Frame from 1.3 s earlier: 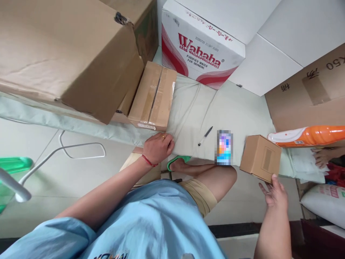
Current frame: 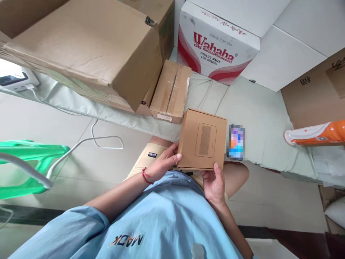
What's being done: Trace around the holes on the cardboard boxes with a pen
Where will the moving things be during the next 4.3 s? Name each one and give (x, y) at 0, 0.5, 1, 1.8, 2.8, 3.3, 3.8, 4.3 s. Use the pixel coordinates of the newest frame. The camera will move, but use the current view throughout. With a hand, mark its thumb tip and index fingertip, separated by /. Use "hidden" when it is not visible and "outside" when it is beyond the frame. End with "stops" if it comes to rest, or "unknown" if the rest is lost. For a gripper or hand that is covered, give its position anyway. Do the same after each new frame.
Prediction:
flat square cardboard box: (203, 140) (205, 148) (190, 164) (189, 165) (210, 165) (186, 165) (188, 169) (196, 164)
pen: (219, 129) (219, 129) (219, 129) (219, 129) (219, 129) (219, 129) (212, 131) (232, 159)
left hand: (181, 152)/(188, 145) (185, 165)/(186, 147) (170, 170)/(174, 167) (165, 167)/(176, 166) (172, 173)/(180, 169) (172, 178)/(175, 167) (175, 180)/(175, 168) (188, 176)/(184, 163)
right hand: (215, 162)/(212, 157) (217, 171)/(214, 162) (223, 190)/(219, 169) (208, 213)/(214, 183) (216, 191)/(218, 176) (223, 176)/(213, 175) (219, 128)/(217, 128) (221, 145)/(224, 143)

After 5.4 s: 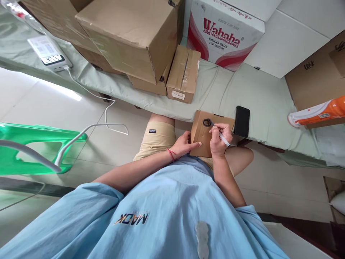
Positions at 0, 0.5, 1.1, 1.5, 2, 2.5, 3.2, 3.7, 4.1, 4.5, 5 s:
flat square cardboard box: (208, 135) (208, 135) (208, 134) (208, 135) (209, 134) (208, 134) (207, 134) (206, 134) (197, 132) (205, 124) (209, 128)
pen: (220, 135) (219, 135) (219, 137) (220, 138) (222, 138) (222, 137) (220, 136) (251, 124) (229, 108) stops
left hand: (202, 144)/(194, 137) (202, 144)/(194, 138) (203, 145)/(194, 138) (203, 144)/(194, 137) (202, 144)/(194, 137) (202, 144)/(194, 137) (202, 143)/(194, 137) (196, 140)/(190, 138) (185, 135)/(184, 134) (193, 127)/(191, 126) (201, 132)/(196, 130)
right hand: (215, 127)/(214, 127) (211, 126)/(210, 126) (211, 129)/(209, 131) (214, 130)/(211, 132) (218, 130)/(215, 132) (217, 127)/(215, 129) (215, 125)/(213, 127) (247, 114)/(245, 111) (231, 113)/(227, 105) (232, 130)/(250, 127) (232, 131)/(246, 131)

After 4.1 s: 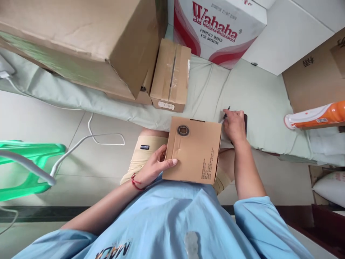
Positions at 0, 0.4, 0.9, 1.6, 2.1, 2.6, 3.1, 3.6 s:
flat square cardboard box: (192, 150) (201, 145) (202, 142) (203, 141) (211, 124) (212, 122) (208, 149) (209, 149)
smartphone: (245, 124) (239, 128) (238, 130) (230, 158) (223, 163) (224, 163) (262, 143) (254, 131)
left hand: (178, 159)/(178, 151) (186, 149)/(185, 140) (196, 150)/(190, 143) (205, 161)/(196, 150) (211, 162)/(201, 151) (212, 162)/(202, 152) (205, 159)/(198, 152) (201, 143)/(201, 141)
right hand: (228, 120)/(224, 110) (229, 138)/(248, 133) (230, 138)/(243, 137) (215, 168)/(236, 158) (209, 170)/(235, 161) (210, 172)/(235, 162) (247, 146)/(268, 145) (243, 137)/(259, 135)

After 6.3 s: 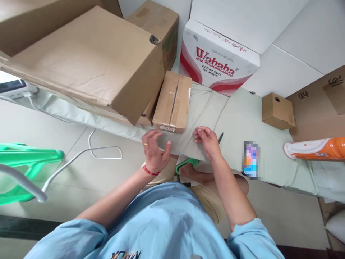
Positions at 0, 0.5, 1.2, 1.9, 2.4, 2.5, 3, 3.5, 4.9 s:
long taped cardboard box: (172, 102) (176, 106) (201, 153) (195, 160) (203, 166) (206, 172) (194, 167) (187, 158) hidden
left hand: (169, 142)/(165, 133) (167, 139)/(159, 123) (181, 193)/(187, 190) (182, 205)/(183, 178) (181, 211)/(188, 190) (179, 209)/(188, 197) (170, 202)/(176, 174) (165, 178)/(174, 173) unknown
right hand: (197, 128)/(196, 129) (191, 129)/(186, 126) (214, 181)/(205, 175) (205, 196)/(201, 182) (215, 207)/(202, 185) (217, 218)/(200, 194) (194, 209)/(188, 200) (194, 225)/(194, 194) (188, 224)/(182, 209)

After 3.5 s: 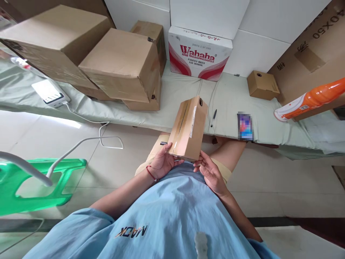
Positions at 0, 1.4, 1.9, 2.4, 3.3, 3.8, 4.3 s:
long taped cardboard box: (188, 129) hidden (199, 152) (207, 144) (173, 115) (188, 132) (190, 133)
pen: (213, 118) (213, 118) (213, 118) (213, 118) (213, 118) (217, 121) (209, 132)
right hand: (201, 166)/(198, 150) (196, 167)/(191, 162) (206, 173)/(209, 154) (216, 147)/(214, 147) (217, 122)/(218, 122) (215, 120)/(217, 122) (212, 128)/(214, 134)

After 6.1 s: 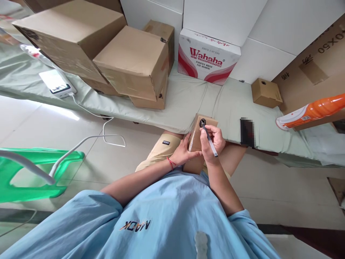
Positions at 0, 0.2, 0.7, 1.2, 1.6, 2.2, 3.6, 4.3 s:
right hand: (203, 131)/(205, 127) (205, 130)/(206, 128) (204, 128)/(205, 127) (203, 130)/(204, 129) (204, 132)/(204, 133) (205, 134)/(205, 134) (209, 128)/(209, 129) (205, 126)/(206, 126)

